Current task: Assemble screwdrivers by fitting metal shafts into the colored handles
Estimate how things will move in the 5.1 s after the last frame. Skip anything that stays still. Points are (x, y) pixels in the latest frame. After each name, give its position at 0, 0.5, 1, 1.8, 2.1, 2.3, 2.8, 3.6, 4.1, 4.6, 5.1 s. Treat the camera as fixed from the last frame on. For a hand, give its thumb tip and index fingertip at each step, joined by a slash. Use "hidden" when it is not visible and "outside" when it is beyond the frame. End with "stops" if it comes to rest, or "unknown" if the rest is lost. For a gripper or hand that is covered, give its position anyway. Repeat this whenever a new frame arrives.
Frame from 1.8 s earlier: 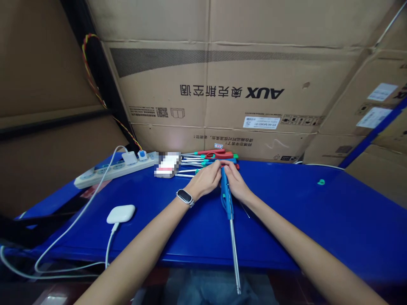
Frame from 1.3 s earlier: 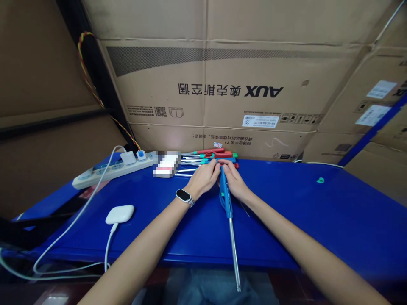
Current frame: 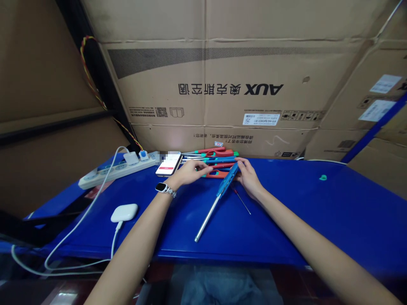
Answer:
blue long-neck lighter casing: (226, 183) (224, 179) (221, 183) (225, 171) (225, 172) (226, 170) (227, 157) (231, 162) (234, 161) (236, 163) (231, 167)
metal lighter tube with wires and inner mechanism: hidden hidden hidden (211, 178) (214, 174) (215, 171) (215, 171) (221, 156) (222, 156) (215, 164) (215, 169)
left hand: (212, 170)/(210, 174) (212, 187)/(214, 180) (207, 189)/(208, 185) (213, 178)/(212, 182) (215, 170)/(213, 176) (215, 167)/(212, 172) (214, 168)/(212, 173) (222, 151)/(220, 156) (224, 149)/(222, 154) (211, 165)/(212, 166) (213, 174)/(213, 172)
right hand: (236, 160)/(235, 160) (235, 172)/(233, 171) (224, 187)/(223, 182) (229, 175)/(221, 169) (227, 176)/(221, 173) (227, 173)/(222, 172) (231, 163)/(232, 171) (221, 171)/(224, 166) (222, 169)/(222, 167) (233, 168)/(235, 170) (230, 174)/(229, 169)

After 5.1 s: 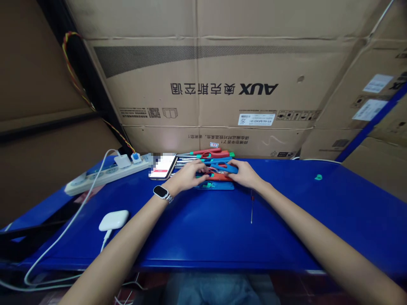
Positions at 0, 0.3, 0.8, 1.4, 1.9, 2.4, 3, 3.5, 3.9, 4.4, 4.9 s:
blue long-neck lighter casing: (227, 169) (218, 185) (217, 186) (221, 183) (219, 182) (249, 163) (249, 157) stops
blue lighter casing half: (218, 186) (218, 186) (206, 190) hidden hidden hidden hidden hidden hidden hidden hidden
orange long-neck lighter: (218, 178) (218, 178) (218, 178) (218, 178) (218, 178) (218, 178) (218, 178) (219, 176) (211, 177) (211, 181) (213, 195)
left hand: (209, 176)/(208, 174) (210, 183)/(209, 183) (200, 172)/(202, 171) (212, 189)/(215, 179) (218, 189)/(219, 180) (244, 170)/(243, 159) (240, 164)/(242, 166) (222, 170)/(224, 170) (196, 178)/(199, 178) (207, 186)/(211, 179) (208, 190)/(209, 187)
right hand: (226, 175)/(225, 171) (220, 191)/(219, 188) (220, 194)/(221, 190) (222, 190)/(218, 181) (221, 190)/(216, 178) (249, 172)/(246, 164) (249, 162)/(245, 153) (244, 165)/(240, 163) (219, 182)/(219, 176) (224, 181)/(221, 181) (235, 183)/(233, 183)

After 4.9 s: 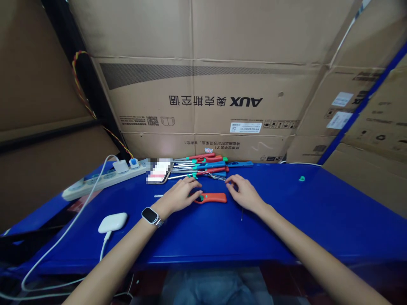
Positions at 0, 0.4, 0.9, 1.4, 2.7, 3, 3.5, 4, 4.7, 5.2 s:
orange long-neck lighter: (209, 197) (214, 195) (206, 198) (204, 198) (200, 198) (200, 198) (200, 198) (201, 199) (201, 199) (201, 203)
small screwdriver with translucent handle: (242, 213) (243, 203) (215, 177) (219, 177) (214, 177) stops
green plastic collar: hidden hidden hidden (173, 200) hidden hidden hidden hidden hidden (181, 220)
left hand: (204, 193)/(204, 190) (225, 198)/(222, 195) (209, 191)/(208, 196) (214, 202)/(212, 197) (212, 175)/(213, 170) (219, 168)/(220, 169) (224, 168)/(219, 168) (222, 169)/(215, 170) (223, 170)/(221, 168) (220, 169)/(216, 168)
right hand: (229, 186)/(227, 186) (241, 193)/(241, 189) (214, 169)/(216, 161) (216, 177)/(219, 166) (212, 176)/(209, 178) (212, 177)/(211, 179) (211, 176)/(214, 178) stops

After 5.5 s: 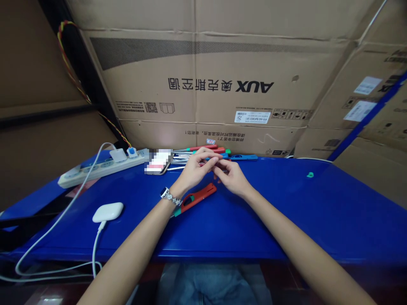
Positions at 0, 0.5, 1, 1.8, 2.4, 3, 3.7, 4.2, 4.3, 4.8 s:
small screwdriver with translucent handle: (215, 169) (214, 170) (214, 170) (215, 169) (215, 168) (214, 169) (216, 167) (232, 192) (231, 192) (229, 194)
left hand: (219, 159)/(222, 160) (219, 158)/(221, 158) (219, 159)/(220, 159) (218, 158)/(218, 156) (215, 157)/(217, 156) (216, 158)/(216, 158) (211, 155)/(209, 156) (212, 187)/(212, 187) stops
right hand: (210, 168)/(208, 168) (211, 167)/(210, 168) (209, 168)/(208, 167) (209, 167)/(213, 169) (210, 166)/(210, 168) (209, 168)/(210, 165) (213, 164)/(214, 165) (220, 184)/(227, 186) (220, 185)/(227, 186) (219, 183)/(219, 178)

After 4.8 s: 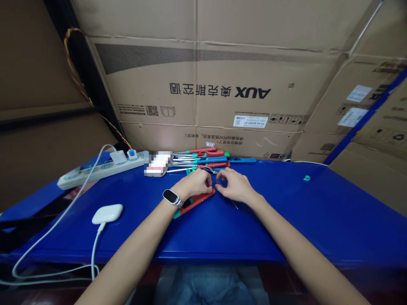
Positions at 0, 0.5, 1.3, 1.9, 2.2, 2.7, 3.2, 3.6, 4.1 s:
orange long-neck lighter: (198, 200) (197, 200) (198, 183) (225, 197) (221, 197) (221, 194) (218, 186) (222, 171) (225, 169)
green plastic collar: (177, 214) (177, 213) (179, 197) (234, 221) (226, 221) (222, 217) (212, 205) (206, 177) (211, 167)
left hand: (209, 190)/(209, 190) (211, 190)/(212, 190) (211, 162)/(211, 165) (215, 170)/(213, 175) (215, 171)/(211, 176) (207, 167)/(202, 174) (191, 174)/(191, 177) (208, 180)/(209, 168) (199, 163)/(202, 157)
right hand: (218, 186)/(218, 180) (212, 197)/(213, 189) (217, 173)/(217, 169) (217, 164)/(215, 174) (215, 165)/(214, 174) (216, 162)/(218, 171) (223, 160)/(225, 168) (236, 157)/(236, 164) (236, 163)/(242, 166)

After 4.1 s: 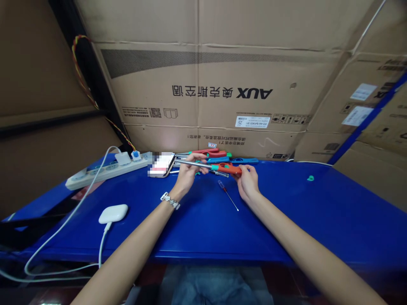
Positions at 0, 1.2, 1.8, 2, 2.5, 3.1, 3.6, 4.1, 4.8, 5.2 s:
orange long-neck lighter: (228, 169) (219, 204) (222, 206) (223, 209) (222, 211) (224, 210) (224, 208) (228, 206) (225, 196) (224, 193)
green plastic collar: (214, 168) (204, 173) (201, 160) (198, 159) (190, 156) (195, 157) (190, 153) (179, 148) (184, 174) (183, 173)
left hand: (202, 164)/(205, 158) (204, 153)/(206, 167) (202, 152)/(206, 159) (195, 151)/(206, 157) (188, 152)/(190, 159) (196, 154)/(198, 158) (192, 150)/(187, 157) (181, 145)/(184, 148) (187, 177)/(189, 169) (192, 175)/(191, 167)
right hand: (239, 164)/(245, 167) (201, 171)/(202, 178) (208, 173)/(204, 180) (206, 176)/(204, 183) (203, 180)/(204, 188) (205, 178)/(206, 186) (205, 176)/(205, 185) (210, 178)/(207, 183) (212, 180)/(206, 175) (210, 181)/(204, 172)

